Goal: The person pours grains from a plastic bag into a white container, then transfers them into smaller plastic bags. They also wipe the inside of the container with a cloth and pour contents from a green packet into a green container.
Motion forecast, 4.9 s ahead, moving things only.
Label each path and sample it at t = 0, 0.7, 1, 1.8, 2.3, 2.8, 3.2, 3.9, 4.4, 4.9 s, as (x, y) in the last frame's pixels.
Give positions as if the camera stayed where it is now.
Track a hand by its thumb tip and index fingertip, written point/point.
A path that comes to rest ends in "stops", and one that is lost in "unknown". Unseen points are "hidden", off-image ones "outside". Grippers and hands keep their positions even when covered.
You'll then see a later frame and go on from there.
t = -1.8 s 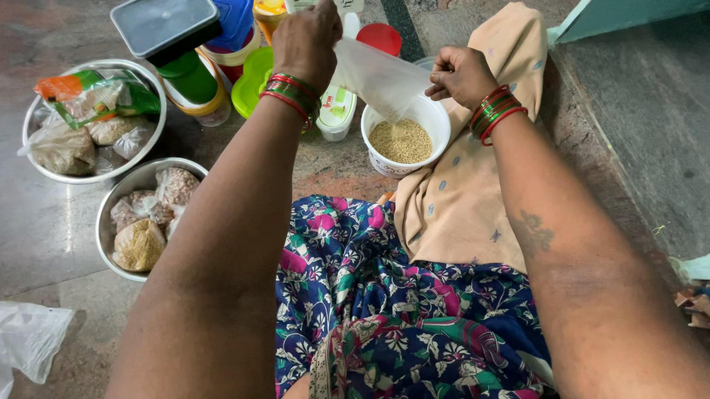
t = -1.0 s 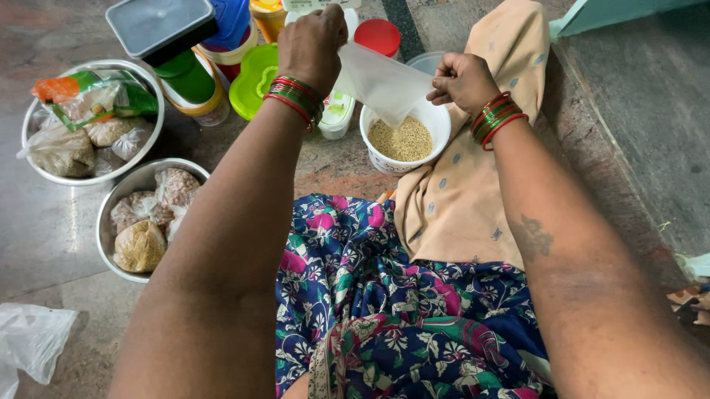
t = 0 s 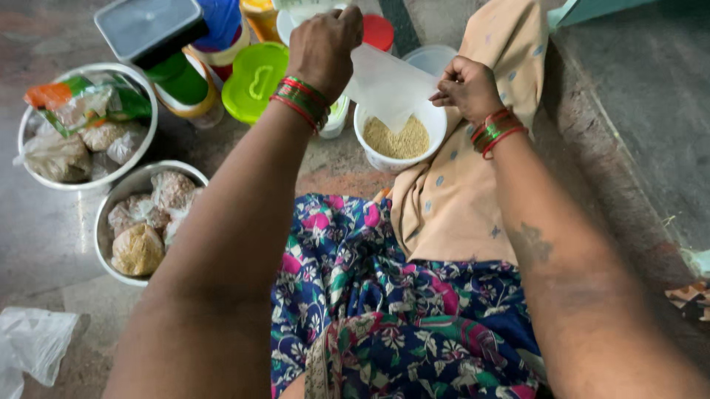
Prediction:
clear plastic bag, emptied: (390, 84) (378, 105) (347, 120) (98, 262) (43, 365) (48, 384) stops
clear plastic bag of pale grains: (55, 156) (55, 156) (55, 156) (55, 156) (55, 156) (55, 156) (66, 161) (88, 187) (329, 187) (332, 189)
left hand: (348, 37)/(352, 33) (316, 86)/(316, 87) (300, 143)/(286, 126) (82, 297)/(81, 296) (70, 349)/(3, 377) (100, 268)/(64, 262) (65, 182)/(20, 167) (66, 191)/(52, 181) (299, 174)/(303, 167) (315, 188)/(323, 179)
right hand: (439, 83)/(441, 83) (431, 83)/(433, 83) (391, 86)/(395, 86) (122, 236)/(92, 223) (163, 231)/(149, 220) (202, 187)/(196, 172) (227, 203)/(215, 169) (261, 200)/(255, 178) (347, 201)/(339, 181) (343, 194)/(336, 184)

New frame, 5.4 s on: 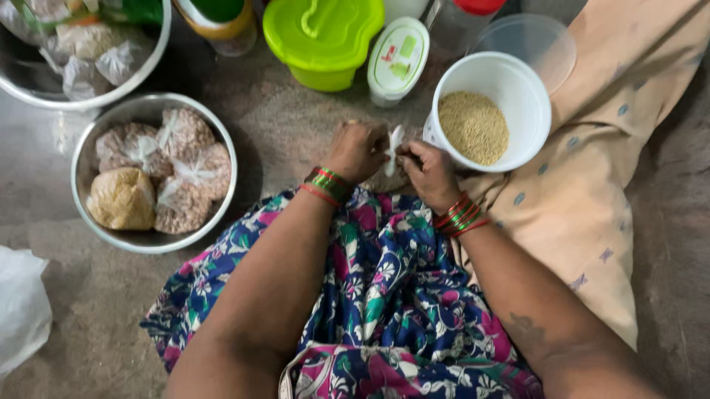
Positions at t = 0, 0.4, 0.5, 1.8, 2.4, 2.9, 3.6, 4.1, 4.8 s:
clear plastic bag of pale grains: (389, 166) (385, 176) (386, 176) (385, 177) (386, 176) (388, 159) (386, 168) (377, 164) (367, 146)
left hand: (387, 155)/(381, 145) (392, 163)/(391, 154) (393, 163)/(394, 155) (391, 162)/(391, 156) (388, 158)/(386, 153) (388, 153)/(376, 127) (380, 147)/(387, 126) (373, 143)/(373, 133) (345, 87)/(351, 82)
right hand: (403, 160)/(399, 155) (399, 161)/(400, 157) (401, 163)/(401, 156) (400, 160)/(401, 161) (401, 153)/(404, 157) (420, 142)/(415, 138) (391, 167)/(390, 159) (392, 171)/(391, 157) (402, 151)/(402, 137)

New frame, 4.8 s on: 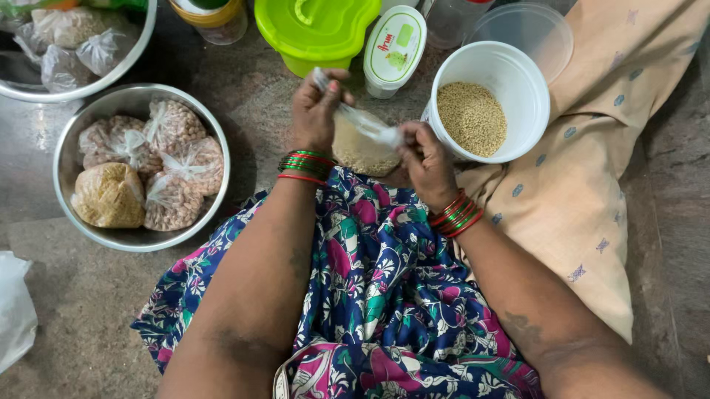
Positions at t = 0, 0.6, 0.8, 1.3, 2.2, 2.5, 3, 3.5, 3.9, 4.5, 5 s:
clear plastic bag of pale grains: (364, 142) (369, 140) (384, 148) (388, 152) outside outside hidden outside outside outside outside
left hand: (339, 79)/(345, 73) (329, 72)/(339, 74) (392, 130)/(371, 76) (374, 128)/(384, 125) outside unknown
right hand: (398, 146)/(398, 131) (411, 141)/(407, 139) (414, 139)/(411, 141) (426, 155)/(423, 131) outside/(678, 194) outside unknown

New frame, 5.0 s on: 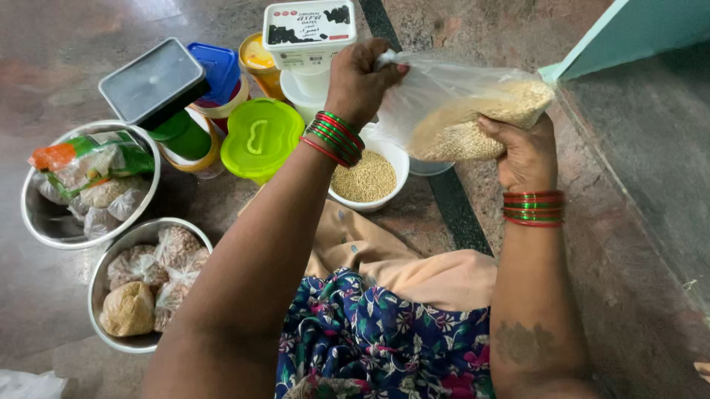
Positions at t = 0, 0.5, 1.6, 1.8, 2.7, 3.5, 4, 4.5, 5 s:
clear plastic bag of pale grains: (466, 111) (444, 116) (443, 116) (446, 117) stops
left hand: (401, 71)/(391, 68) (397, 73)/(388, 70) (393, 71)/(386, 71) (395, 71)/(383, 74) (401, 73)/(389, 73) (397, 76)/(385, 80) (399, 75)/(387, 79) (398, 77)/(391, 74) (397, 77)/(387, 83)
right hand: (482, 123)/(499, 93) (471, 128)/(486, 98) (472, 126)/(489, 97) (473, 125)/(491, 98) (479, 126)/(498, 97) stops

